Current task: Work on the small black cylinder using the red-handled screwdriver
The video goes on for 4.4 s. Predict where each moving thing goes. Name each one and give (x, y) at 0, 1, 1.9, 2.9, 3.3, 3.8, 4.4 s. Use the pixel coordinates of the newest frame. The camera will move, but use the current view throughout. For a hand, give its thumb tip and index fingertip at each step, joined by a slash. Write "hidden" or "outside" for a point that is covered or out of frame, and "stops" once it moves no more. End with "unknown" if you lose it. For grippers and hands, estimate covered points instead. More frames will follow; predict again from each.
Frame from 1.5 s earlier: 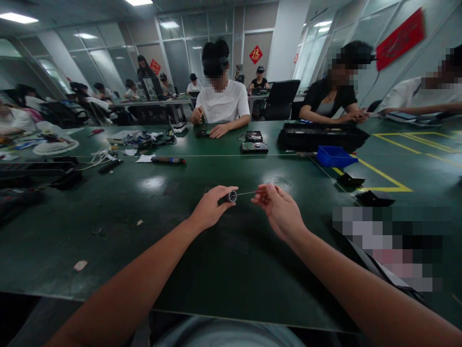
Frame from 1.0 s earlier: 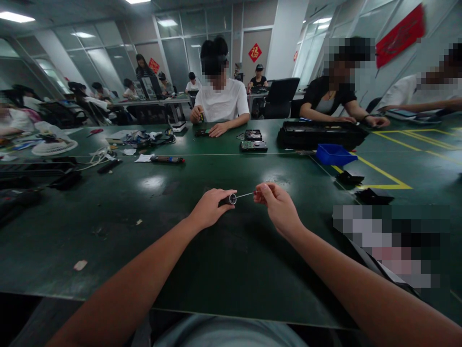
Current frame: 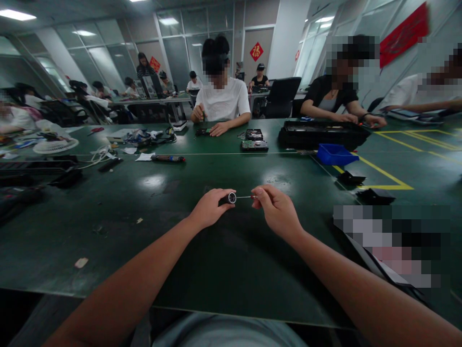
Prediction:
red-handled screwdriver: (252, 197) (260, 191) (254, 197) stops
right hand: (257, 189)/(251, 194) (267, 180)/(264, 186) (254, 188)/(258, 200) (256, 193)/(250, 194) (254, 192)/(251, 195) stops

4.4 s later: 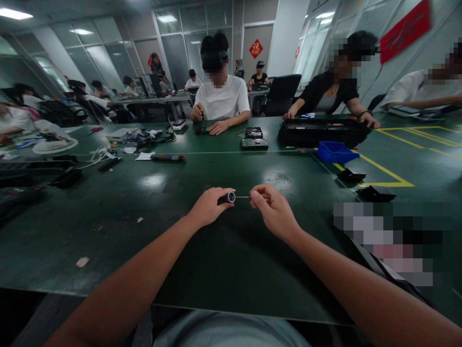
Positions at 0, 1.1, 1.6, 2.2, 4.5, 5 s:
red-handled screwdriver: (250, 197) (258, 193) (266, 180) (262, 183) (255, 191) (256, 191)
left hand: (232, 203)/(235, 191) (231, 203)/(235, 192) (235, 197)/(234, 186) (260, 222)/(258, 214) unknown
right hand: (252, 192)/(251, 195) (266, 179)/(263, 187) (273, 177)/(269, 177) (268, 180)/(264, 181) (259, 184)/(256, 188) (260, 184)/(256, 188)

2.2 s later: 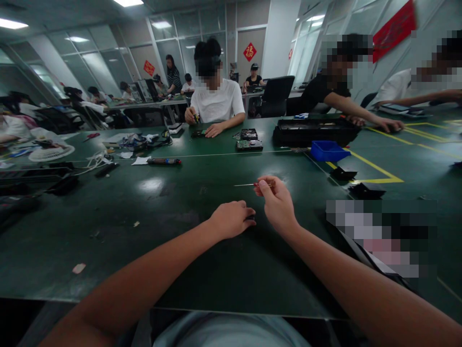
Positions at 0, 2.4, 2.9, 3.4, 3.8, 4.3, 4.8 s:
red-handled screwdriver: (255, 184) (249, 192) (249, 192) (249, 192) (250, 191) (248, 190) (247, 195)
small black cylinder: hidden hidden hidden hidden (149, 178) (226, 201) (219, 197)
right hand: (260, 181)/(257, 181) (252, 185)/(250, 189) (253, 185)/(250, 189) (252, 185)/(250, 189) (253, 185)/(250, 188) (251, 188)/(248, 188) (253, 184)/(250, 189)

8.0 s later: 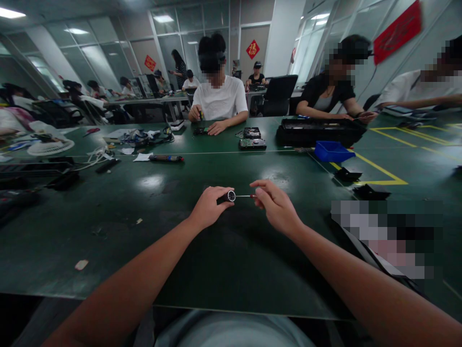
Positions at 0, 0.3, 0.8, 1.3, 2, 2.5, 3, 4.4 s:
red-handled screwdriver: (253, 196) (251, 194) (251, 193) (253, 189) (255, 189) (254, 191) (257, 190) (263, 183)
small black cylinder: (227, 197) (226, 196) (226, 196) (228, 196) (227, 197) (228, 199) (228, 198) (239, 202)
left hand: (232, 202)/(234, 190) (231, 201)/(233, 189) (231, 202)/(233, 189) (233, 202)/(235, 190) (231, 202)/(235, 190) (231, 203)/(237, 192) (231, 203)/(235, 192) (247, 209)/(245, 206)
right hand: (257, 189)/(251, 188) (254, 190)/(252, 186) (257, 188)/(251, 191) (259, 183)/(255, 186) (262, 180)/(258, 184) (258, 186)/(255, 188) (262, 185)/(259, 186) (269, 181)/(265, 180)

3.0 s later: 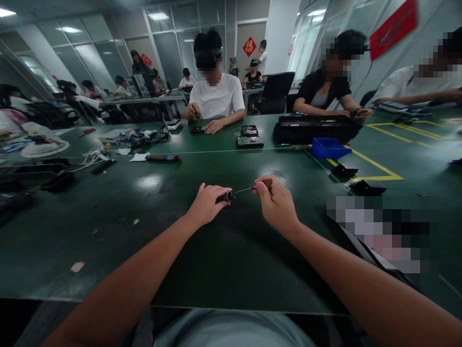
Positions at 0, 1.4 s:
small black cylinder: (225, 197) (237, 200)
left hand: (228, 202)/(232, 190) (244, 207)/(242, 204)

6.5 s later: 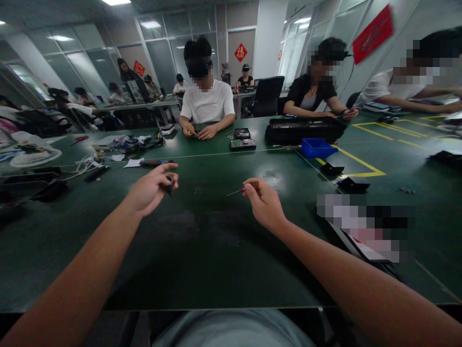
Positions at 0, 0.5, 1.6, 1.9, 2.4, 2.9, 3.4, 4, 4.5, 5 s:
small black cylinder: (168, 183) (226, 207) (217, 197) stops
left hand: (171, 183)/(177, 168) (222, 214)/(233, 201) (221, 202)/(224, 189) stops
right hand: (246, 185)/(243, 187) (244, 188)/(241, 187) (241, 187)/(244, 196) (239, 188)/(248, 201) (239, 195)/(237, 196) (240, 192)/(238, 198) (243, 187)/(240, 192) (251, 178)/(248, 186) (248, 181)/(245, 185) (241, 184)/(244, 193)

